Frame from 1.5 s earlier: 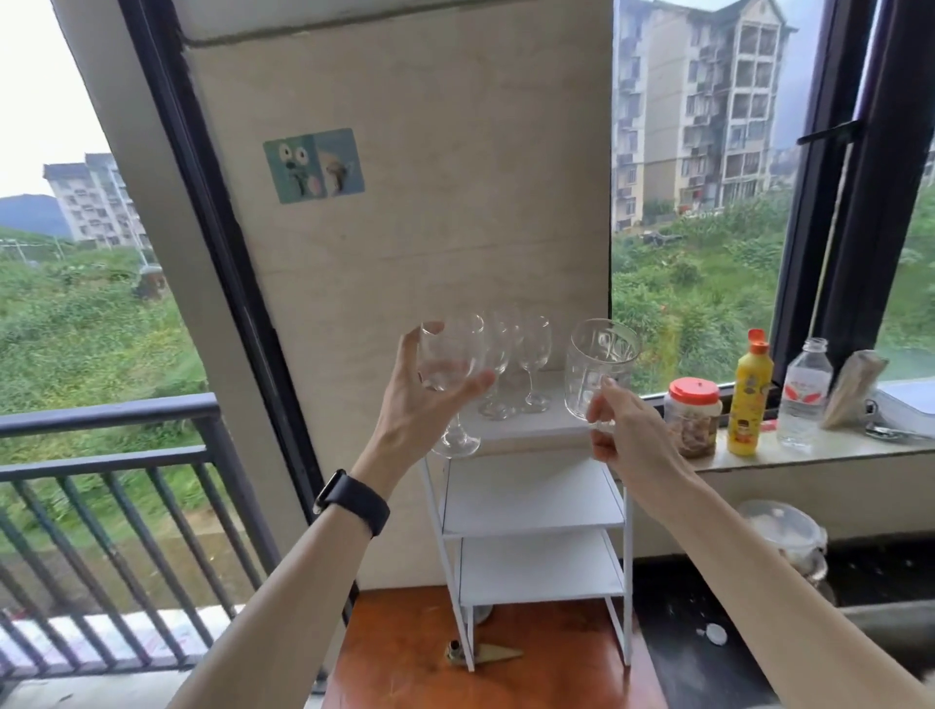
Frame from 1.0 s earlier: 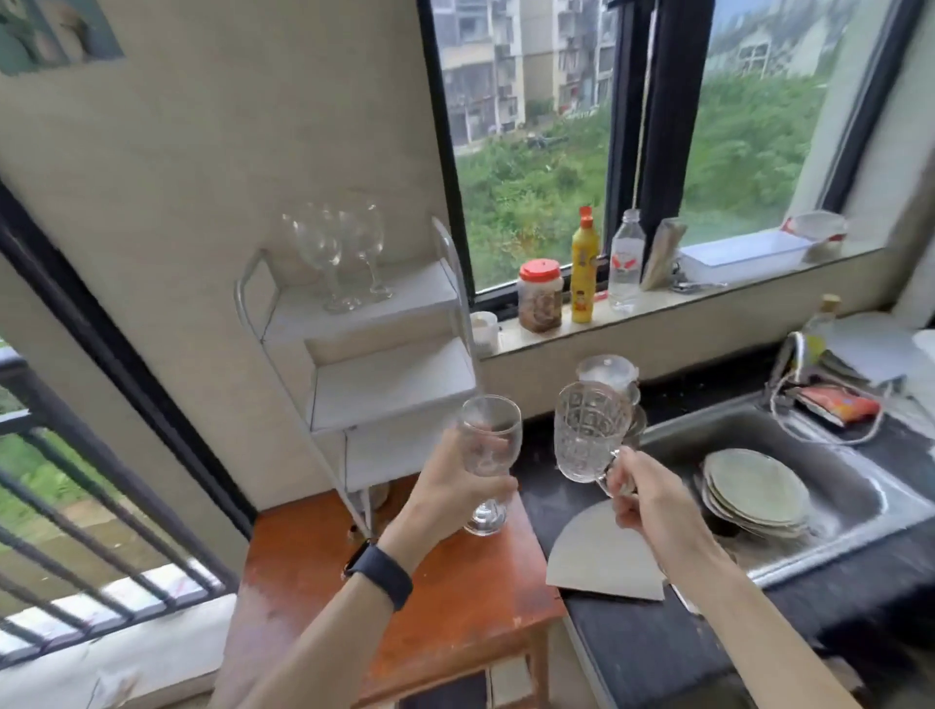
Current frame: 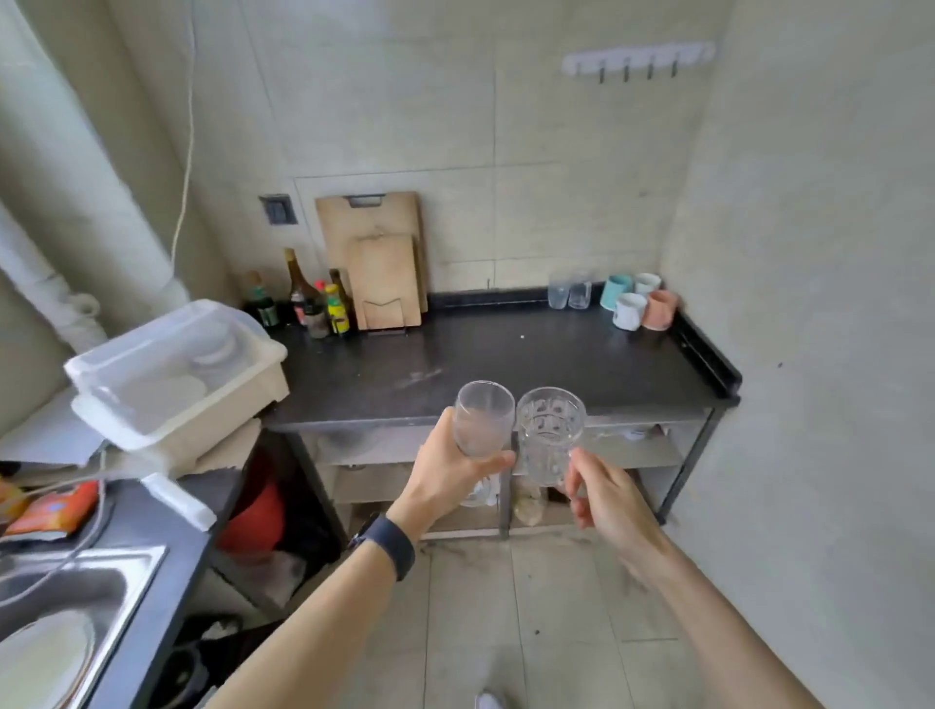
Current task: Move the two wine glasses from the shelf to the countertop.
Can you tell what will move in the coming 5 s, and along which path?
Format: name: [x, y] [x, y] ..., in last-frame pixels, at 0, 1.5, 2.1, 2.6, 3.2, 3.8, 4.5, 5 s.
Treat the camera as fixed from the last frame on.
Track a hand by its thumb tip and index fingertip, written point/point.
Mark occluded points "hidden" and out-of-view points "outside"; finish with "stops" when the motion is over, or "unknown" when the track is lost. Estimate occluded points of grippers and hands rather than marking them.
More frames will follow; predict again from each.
large clear wine glass: [484, 434] [565, 308] [562, 304] stops
patterned glass mug: [549, 434] [603, 309] [595, 308] stops
left hand: [516, 456]/[486, 419] [580, 307]/[563, 299] [574, 304]/[561, 295] [574, 306]/[560, 296] [570, 313]/[554, 305] [518, 277]/[509, 279] [275, 554]/[216, 571] unknown
right hand: [573, 454]/[574, 495] [611, 313]/[606, 320] [600, 314]/[593, 318] [597, 313]/[589, 316] [597, 306]/[596, 314] [546, 255]/[537, 259] [312, 417]/[264, 430] unknown

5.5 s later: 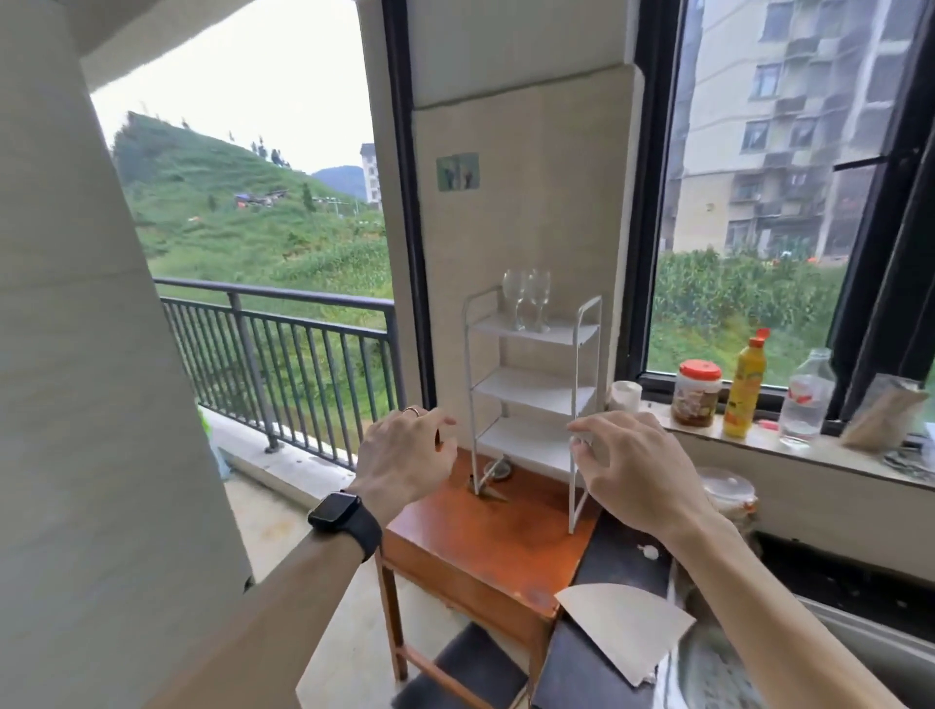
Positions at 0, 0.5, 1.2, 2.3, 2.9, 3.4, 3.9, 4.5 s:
small clear wine glass: [514, 300] [514, 300] [514, 300] [526, 373] outside hidden hidden hidden
small clear wine glass: [539, 300] [539, 300] [539, 300] [548, 386] outside hidden hidden hidden
left hand: [456, 434]/[455, 414] [470, 359]/[475, 348] [511, 319]/[506, 308] [532, 386]/[535, 373] outside unknown
right hand: [576, 442]/[568, 428] [529, 365]/[528, 361] [532, 315]/[554, 305] [529, 387]/[553, 382] outside unknown

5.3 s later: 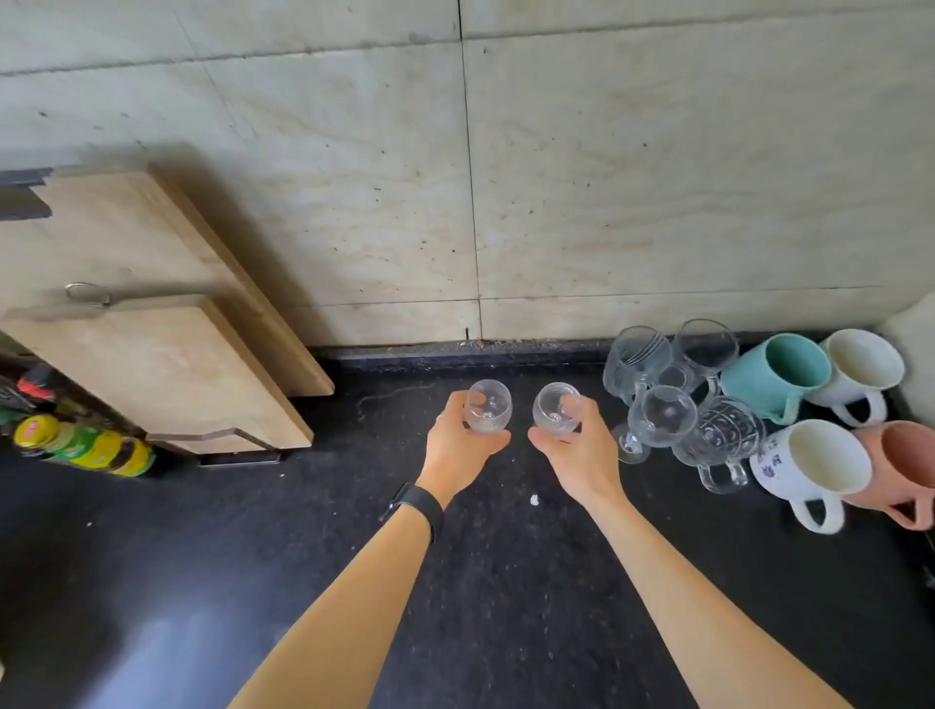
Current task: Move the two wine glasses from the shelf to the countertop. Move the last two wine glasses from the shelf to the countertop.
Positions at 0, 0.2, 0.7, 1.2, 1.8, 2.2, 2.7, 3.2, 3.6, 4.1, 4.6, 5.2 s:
small clear wine glass: [488, 408] [493, 382] [520, 357] stops
small clear wine glass: [557, 411] [557, 378] [564, 354] stops
left hand: [506, 433]/[481, 402] [516, 401]/[493, 373] [531, 376]/[517, 349] [528, 378]/[510, 347] [447, 462]/[452, 437] outside unknown
right hand: [528, 431]/[558, 402] [529, 396]/[555, 369] [538, 370]/[561, 349] [541, 382]/[567, 350] [553, 488]/[542, 469] outside/[241, 650] unknown

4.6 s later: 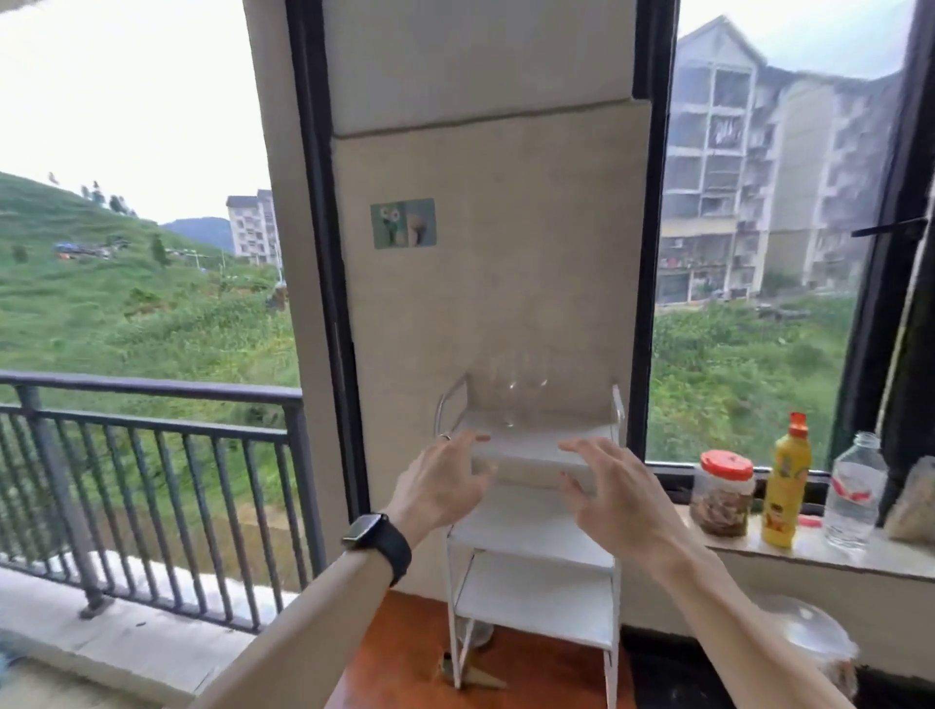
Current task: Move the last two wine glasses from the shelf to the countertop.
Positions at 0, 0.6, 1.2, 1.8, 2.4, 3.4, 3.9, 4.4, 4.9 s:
small clear wine glass: [508, 387] [503, 383] [494, 373] [760, 591] hidden hidden hidden hidden hidden
small clear wine glass: [541, 386] [539, 382] [551, 374] [903, 708] hidden hidden hidden hidden hidden
left hand: [492, 465]/[489, 433] [512, 393]/[486, 368] [508, 384]/[497, 365] [776, 635]/[798, 584] unknown
right hand: [558, 473]/[557, 443] [526, 393]/[544, 379] [526, 373]/[543, 368] [825, 680]/[890, 660] unknown

